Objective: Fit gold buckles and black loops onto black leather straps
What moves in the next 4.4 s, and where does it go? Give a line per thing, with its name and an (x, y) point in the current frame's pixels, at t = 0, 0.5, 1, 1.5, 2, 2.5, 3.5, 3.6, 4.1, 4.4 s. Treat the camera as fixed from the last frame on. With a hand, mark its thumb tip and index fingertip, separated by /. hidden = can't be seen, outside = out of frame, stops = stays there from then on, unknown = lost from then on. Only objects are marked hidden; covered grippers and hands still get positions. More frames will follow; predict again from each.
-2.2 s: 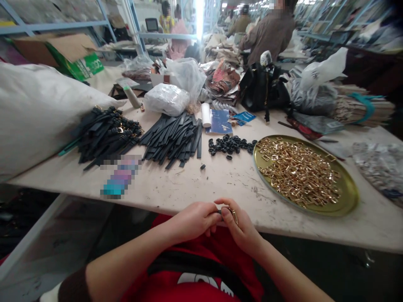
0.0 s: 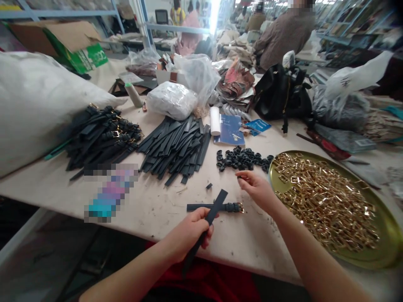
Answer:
black leather strap: (205, 229) (220, 237) (230, 298) (226, 286) (227, 234) (220, 204) (266, 281) (269, 280) (233, 274) (227, 258)
gold buckle: hidden hidden hidden hidden hidden hidden (282, 209) (274, 224) (244, 235) (236, 230)
small black loop: (240, 177) (236, 216) (243, 247) (227, 255) hidden hidden hidden hidden hidden hidden
small black loop: hidden hidden hidden hidden hidden (247, 172) (243, 187) stops
left hand: (212, 225)/(216, 219) (211, 232)/(214, 238) (217, 265)/(216, 273) (221, 261)/(217, 269) (220, 231)/(223, 223) (216, 207)/(215, 219) (243, 249)/(241, 266) (249, 252)/(244, 263) (225, 250)/(223, 262) (221, 242)/(218, 261)
right hand: (239, 180)/(237, 177) (240, 219)/(237, 207) (248, 264)/(244, 241) (232, 265)/(230, 250) (227, 231)/(224, 223) (247, 174)/(247, 176) (284, 214)/(273, 207) (277, 236)/(264, 219) (248, 245)/(245, 229) (240, 234)/(237, 225)

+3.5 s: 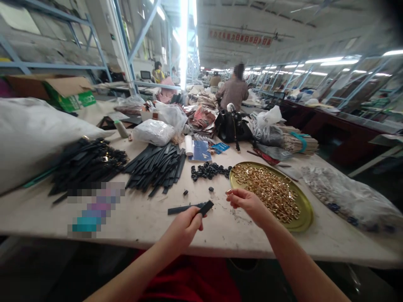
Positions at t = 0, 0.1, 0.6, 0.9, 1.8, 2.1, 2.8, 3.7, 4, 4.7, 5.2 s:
black leather strap: (203, 211) (204, 208) (194, 218) (193, 220) (195, 225) (196, 230) (175, 231) (178, 248) (179, 238) (183, 223) (182, 228)
gold buckle: (229, 194) (222, 200) (204, 209) (201, 210) (200, 216) (197, 223) hidden (185, 257) (187, 244) (190, 227) (191, 228)
left hand: (201, 215)/(201, 227) (204, 214)/(203, 224) (192, 220)/(193, 233) (190, 220)/(190, 234) (194, 225)/(196, 234) (192, 234)/(193, 244) (172, 235)/(172, 247) (177, 254)/(178, 265) (185, 244)/(183, 250) (186, 226)/(188, 230) (187, 232)/(185, 238)
right hand: (228, 195)/(226, 195) (221, 205)/(218, 201) (205, 212)/(205, 207) (202, 211)/(202, 208) (203, 220)/(198, 213) (202, 223)/(204, 221) (198, 254)/(194, 260) (187, 258)/(185, 250) (188, 245)/(186, 232) (191, 226)/(187, 216) (189, 232)/(190, 221)

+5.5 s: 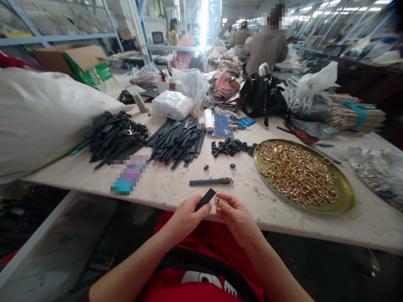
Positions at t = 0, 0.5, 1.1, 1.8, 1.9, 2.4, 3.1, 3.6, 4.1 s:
black leather strap: (204, 200) (212, 212) (217, 199) (218, 203) (219, 205) (222, 216) (215, 181) (214, 183) (215, 210)
gold buckle: (217, 200) (220, 204) (213, 203) (213, 208) (214, 208) (216, 215) hidden hidden hidden
small black loop: (233, 166) (233, 166) (233, 166) (233, 166) (233, 166) (233, 166) (232, 163) (223, 181) (219, 207)
left hand: (210, 205)/(208, 213) (214, 217)/(215, 223) (214, 204)/(211, 209) (215, 207)/(211, 212) (215, 211)/(211, 215) (222, 222)/(212, 227) (217, 181)/(214, 188) (217, 184)/(215, 191) (220, 211)/(220, 220)
right hand: (220, 202)/(219, 197) (221, 207)/(221, 205) (220, 197)/(218, 203) (220, 201)/(221, 206) (220, 204)/(220, 210) (222, 216)/(225, 220) (233, 161)/(232, 162) (224, 175)/(219, 183) (223, 206)/(215, 209)

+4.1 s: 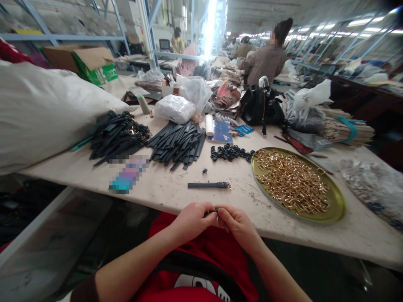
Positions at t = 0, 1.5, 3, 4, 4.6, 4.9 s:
black leather strap: (213, 212) (209, 209) (212, 222) (213, 201) (202, 197) (208, 193)
gold buckle: hidden (224, 206) (225, 226) hidden hidden hidden
small black loop: (217, 210) (212, 207) (213, 221) (217, 201) hidden hidden
left hand: (217, 214)/(216, 223) (211, 212)/(216, 209) (211, 224)/(207, 235) (217, 203)/(213, 205) (178, 167)/(177, 168) (191, 203)/(191, 206)
right hand: (221, 208)/(213, 211) (217, 200)/(222, 200) (215, 219)/(213, 219) (224, 197)/(217, 195) (217, 189)/(217, 180) (233, 180)/(225, 180)

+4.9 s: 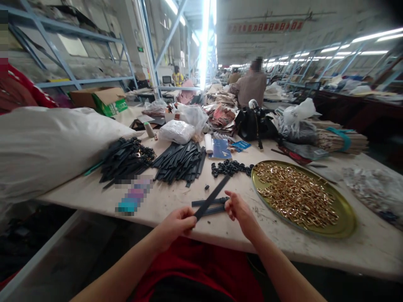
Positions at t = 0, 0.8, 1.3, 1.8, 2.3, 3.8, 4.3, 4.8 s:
black leather strap: (211, 199) (216, 221) (191, 216) (198, 241) (219, 225) (222, 210) (224, 214) (226, 218)
small black loop: (207, 187) (207, 187) (209, 185) (223, 203) (231, 215) (226, 209) hidden hidden
left hand: (195, 219)/(194, 222) (223, 207)/(226, 205) (198, 199)/(203, 197) (209, 224)/(216, 217) (217, 229)/(220, 236) unknown
right hand: (232, 194)/(226, 195) (222, 185)/(219, 192) (208, 186)/(208, 186) (223, 201)/(227, 204) (232, 212)/(231, 209) (230, 206)/(229, 206) (250, 201)/(247, 198) (265, 189)/(266, 188)

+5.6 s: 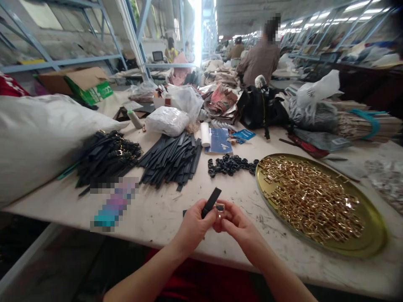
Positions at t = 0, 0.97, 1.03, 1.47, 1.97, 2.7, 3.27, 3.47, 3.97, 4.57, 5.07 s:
black leather strap: (210, 205) (206, 240) (208, 249) (213, 269) (211, 247) (212, 249) (208, 215) (208, 204) (208, 238) (204, 283) (200, 253)
gold buckle: (220, 208) (215, 247) (215, 256) (211, 269) (207, 253) (205, 248) hidden hidden hidden (196, 274) (213, 246)
small black loop: hidden hidden hidden hidden hidden hidden (248, 166) (242, 167) (214, 235) (207, 281) (204, 252)
left hand: (219, 210)/(218, 213) (211, 251)/(213, 252) (213, 260)/(216, 259) (208, 284)/(210, 293) (209, 257)/(207, 263) (214, 258)/(204, 267) (212, 218)/(211, 225) (211, 206)/(208, 216) (212, 241)/(213, 252) (206, 287)/(208, 263) (203, 255)/(203, 253)
right hand: (221, 217)/(218, 201) (216, 257)/(221, 246) (216, 262)/(220, 247) (217, 272)/(216, 257) (215, 246)/(213, 251) (211, 249)/(215, 255) (249, 167)/(250, 171) (240, 171)/(242, 174) (216, 238)/(217, 229) (210, 279)/(212, 275) (208, 251)/(213, 254)

